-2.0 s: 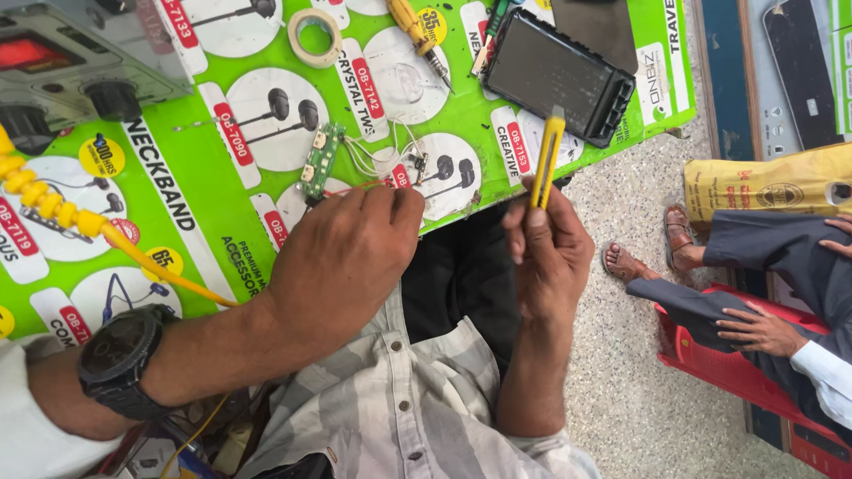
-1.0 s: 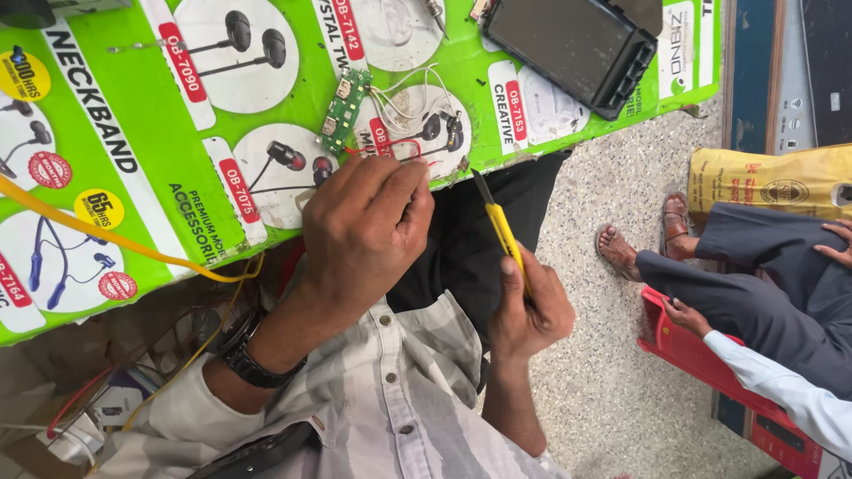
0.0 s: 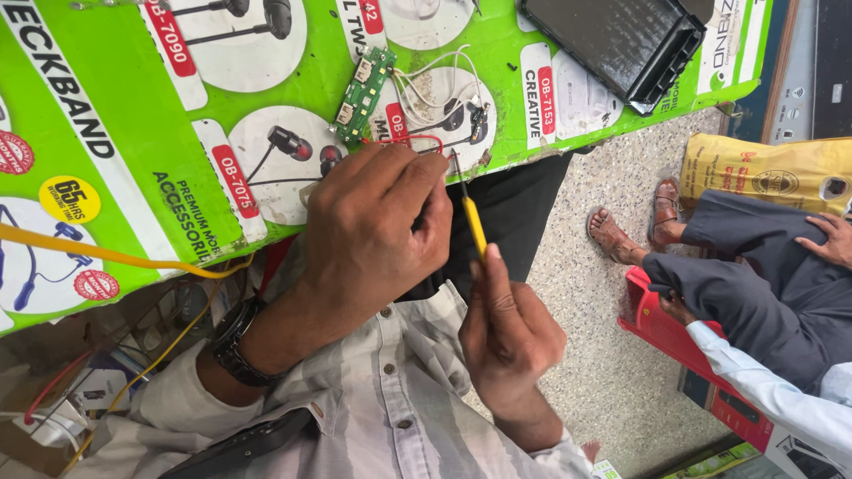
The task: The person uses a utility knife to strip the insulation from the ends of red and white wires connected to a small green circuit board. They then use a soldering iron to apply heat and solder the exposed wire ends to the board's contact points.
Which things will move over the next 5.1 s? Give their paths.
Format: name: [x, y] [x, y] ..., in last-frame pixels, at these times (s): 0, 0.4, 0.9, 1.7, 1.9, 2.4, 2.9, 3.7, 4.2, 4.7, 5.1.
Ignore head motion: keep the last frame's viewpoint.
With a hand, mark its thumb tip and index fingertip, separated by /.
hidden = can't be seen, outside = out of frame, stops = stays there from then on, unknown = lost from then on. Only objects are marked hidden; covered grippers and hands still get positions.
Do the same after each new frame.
yellow utility knife: [475, 226] [483, 229] [477, 225] [498, 240] [557, 237] [487, 230] [481, 228] [501, 252] [484, 231] [480, 231] [476, 232]
left hand: [431, 182]/[436, 168] [425, 202]/[437, 171] [432, 197]/[440, 162] [437, 197]/[439, 162] [434, 193]/[436, 162] [439, 198]/[439, 161] [440, 197]/[443, 159] [435, 205]/[441, 160] [428, 194]/[432, 164] stops
right hand: [478, 271]/[493, 247] [490, 270]/[503, 245] [480, 270]/[492, 243] [508, 282]/[522, 258] [556, 263]/[582, 249] [490, 261]/[509, 240] [481, 264]/[499, 241] [505, 286]/[521, 266] [484, 263]/[504, 242] [481, 263]/[501, 243] [478, 264]/[495, 245]

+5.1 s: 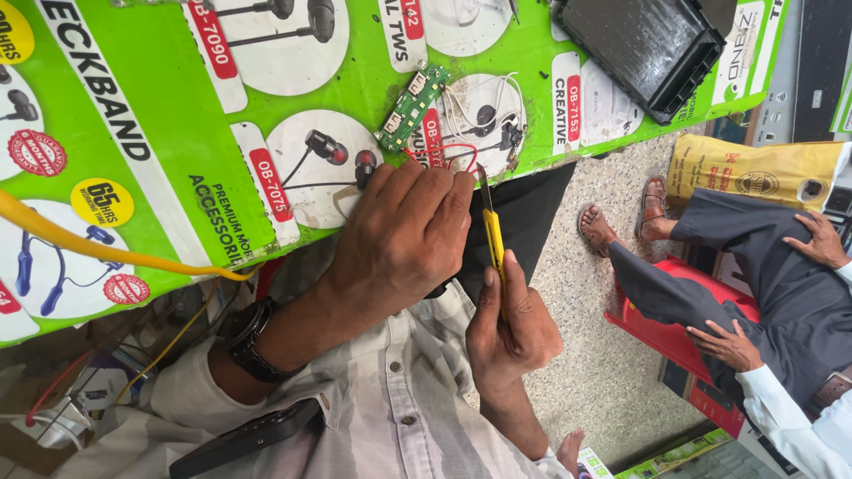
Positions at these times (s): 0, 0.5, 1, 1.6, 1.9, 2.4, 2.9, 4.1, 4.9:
yellow utility knife: [494, 241] [495, 241] [496, 237] [493, 244] [491, 248] [491, 255] [591, 282] [524, 208] [726, 192]
small green circuit board with red and white wires: [411, 108] [413, 109] [411, 113] [406, 119] [406, 118] [406, 122] [402, 116] [418, 142] [410, 179]
left hand: [459, 205]/[464, 174] [461, 206]/[466, 172] [460, 200]/[463, 179] [457, 206]/[461, 183] [462, 198]/[455, 203] [455, 199]/[455, 195] [456, 197]/[457, 178] [484, 238]/[481, 223] [450, 222]/[446, 215]
right hand: [494, 272]/[513, 255] [493, 273]/[512, 253] [496, 278]/[515, 252] [494, 288]/[510, 259] [491, 289]/[507, 264] [490, 295]/[506, 272] [550, 279]/[560, 265] [498, 213]/[508, 202] [660, 217]/[659, 202]

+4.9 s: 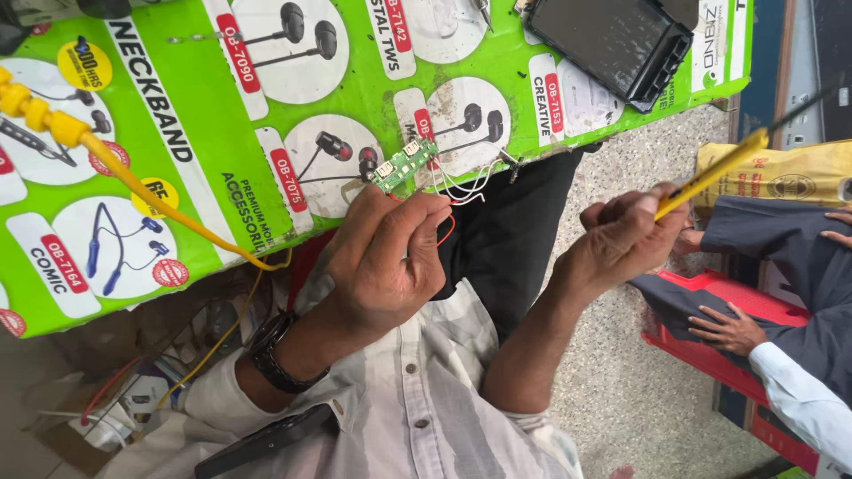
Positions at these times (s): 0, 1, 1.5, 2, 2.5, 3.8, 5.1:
yellow utility knife: [716, 170] [544, 223] [626, 186] [655, 174] [642, 162] [660, 205] [503, 211]
small green circuit board with red and white wires: [403, 164] [401, 164] [420, 199] [553, 397] [595, 387] hidden hidden
left hand: [442, 202]/[436, 193] [468, 217]/[463, 204] [475, 244]/[479, 239] outside/[523, 475] outside/[587, 469] [484, 176]/[480, 176] [438, 167]/[450, 153]
right hand: [654, 200]/[654, 186] [485, 214]/[500, 201] [569, 197]/[564, 196] [611, 169]/[608, 169] [600, 159]/[599, 159] [654, 222]/[638, 195] [506, 235]/[523, 213]

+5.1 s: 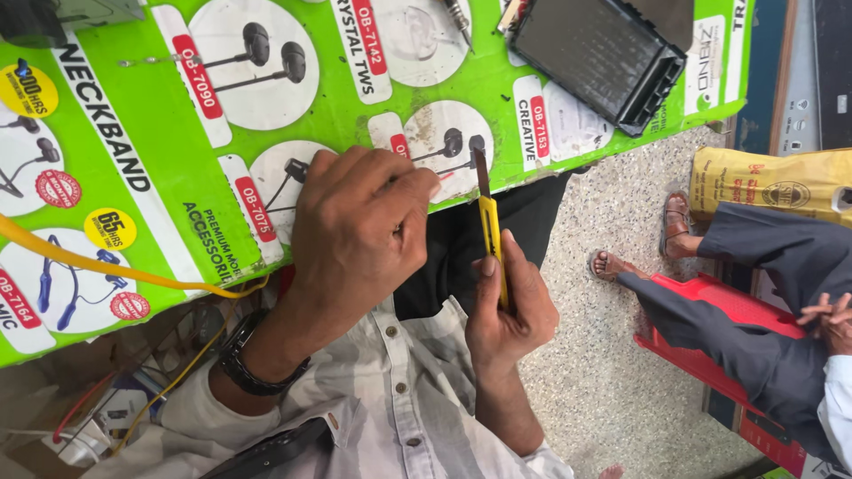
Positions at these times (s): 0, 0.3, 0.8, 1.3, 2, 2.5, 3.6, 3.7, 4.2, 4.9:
yellow utility knife: [490, 232] [481, 236] [472, 232] [474, 233] [470, 232] [473, 240] [582, 232] [576, 234] [584, 239] [634, 271]
left hand: [419, 191]/[431, 178] [418, 195]/[433, 183] [417, 196]/[432, 183] [415, 200]/[430, 187] [434, 189]/[416, 196] [431, 185]/[414, 196] [462, 263]/[475, 248] [462, 263]/[477, 250] [486, 274]/[488, 270] [541, 300]/[546, 292]
right hand: [492, 256]/[510, 235] [484, 262]/[500, 242] [479, 262]/[492, 239] [479, 264]/[491, 241] [469, 273]/[484, 241] [473, 285]/[488, 252] [492, 246]/[507, 237] [491, 248]/[507, 241] [506, 253]/[518, 242] [583, 270]/[589, 268]

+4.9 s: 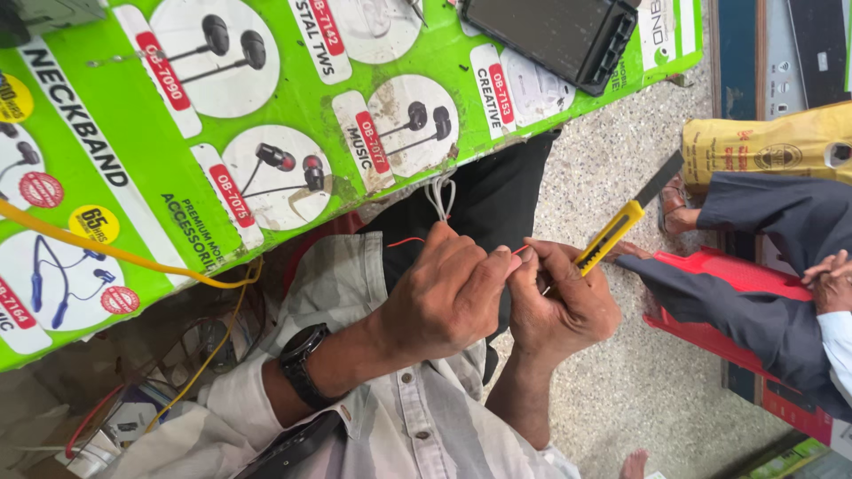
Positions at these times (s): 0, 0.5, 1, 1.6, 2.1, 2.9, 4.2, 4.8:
yellow utility knife: [611, 234] [766, 256] [723, 224] [578, 196] [520, 207] [512, 193] [580, 117] [463, 82]
small green circuit board with red and white wires: [446, 232] [425, 237] [392, 230] [415, 236] [430, 240] [414, 271] [344, 217] [321, 171]
left hand: [513, 263]/[513, 252] [476, 268]/[463, 258] [476, 275]/[467, 266] [430, 223]/[430, 215] [350, 169]/[376, 182] [307, 239]/[329, 260] [320, 139]/[321, 144] [414, 211]/[395, 199]
right hand: [563, 240]/[568, 236] [689, 244]/[683, 235] [633, 213]/[644, 206] [502, 237]/[515, 207] [424, 253]/[455, 214] [481, 241]/[468, 238] [430, 148]/[472, 141] [462, 123]/[430, 121]

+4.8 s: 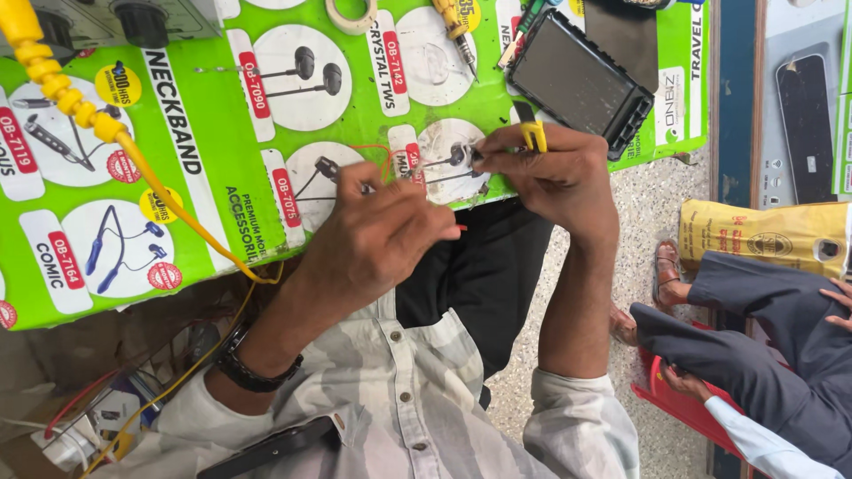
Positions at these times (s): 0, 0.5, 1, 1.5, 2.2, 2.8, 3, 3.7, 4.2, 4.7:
yellow utility knife: [531, 130] [656, 10] [537, 30] stops
small green circuit board with red and white wires: [378, 186] [377, 162] [371, 150] [374, 192] [356, 180] [343, 171] [343, 171] [343, 171] [361, 180] [380, 188]
yellow-handled soldering iron: [21, 27] [21, 27] [21, 27] [21, 27] [21, 27] [21, 27] [21, 27] outside [803, 49] [656, 156]
left hand: [458, 234]/[444, 221] [436, 208]/[429, 195] [437, 209]/[424, 199] [421, 205]/[411, 198] [409, 154]/[397, 149] [378, 284]/[408, 296] [285, 350]/[280, 376] [150, 302]/[119, 311] [369, 234]/[364, 198] [421, 184]/[415, 133]
right hand: [506, 163]/[482, 157] [631, 60]/[606, 64] [592, 81]/[582, 78] [429, 154]/[416, 126] [483, 151]/[465, 110] [510, 122]/[520, 106] [438, 108]/[459, 85] [150, 13]/outside [805, 136]/[833, 88] [734, 171]/[714, 149]

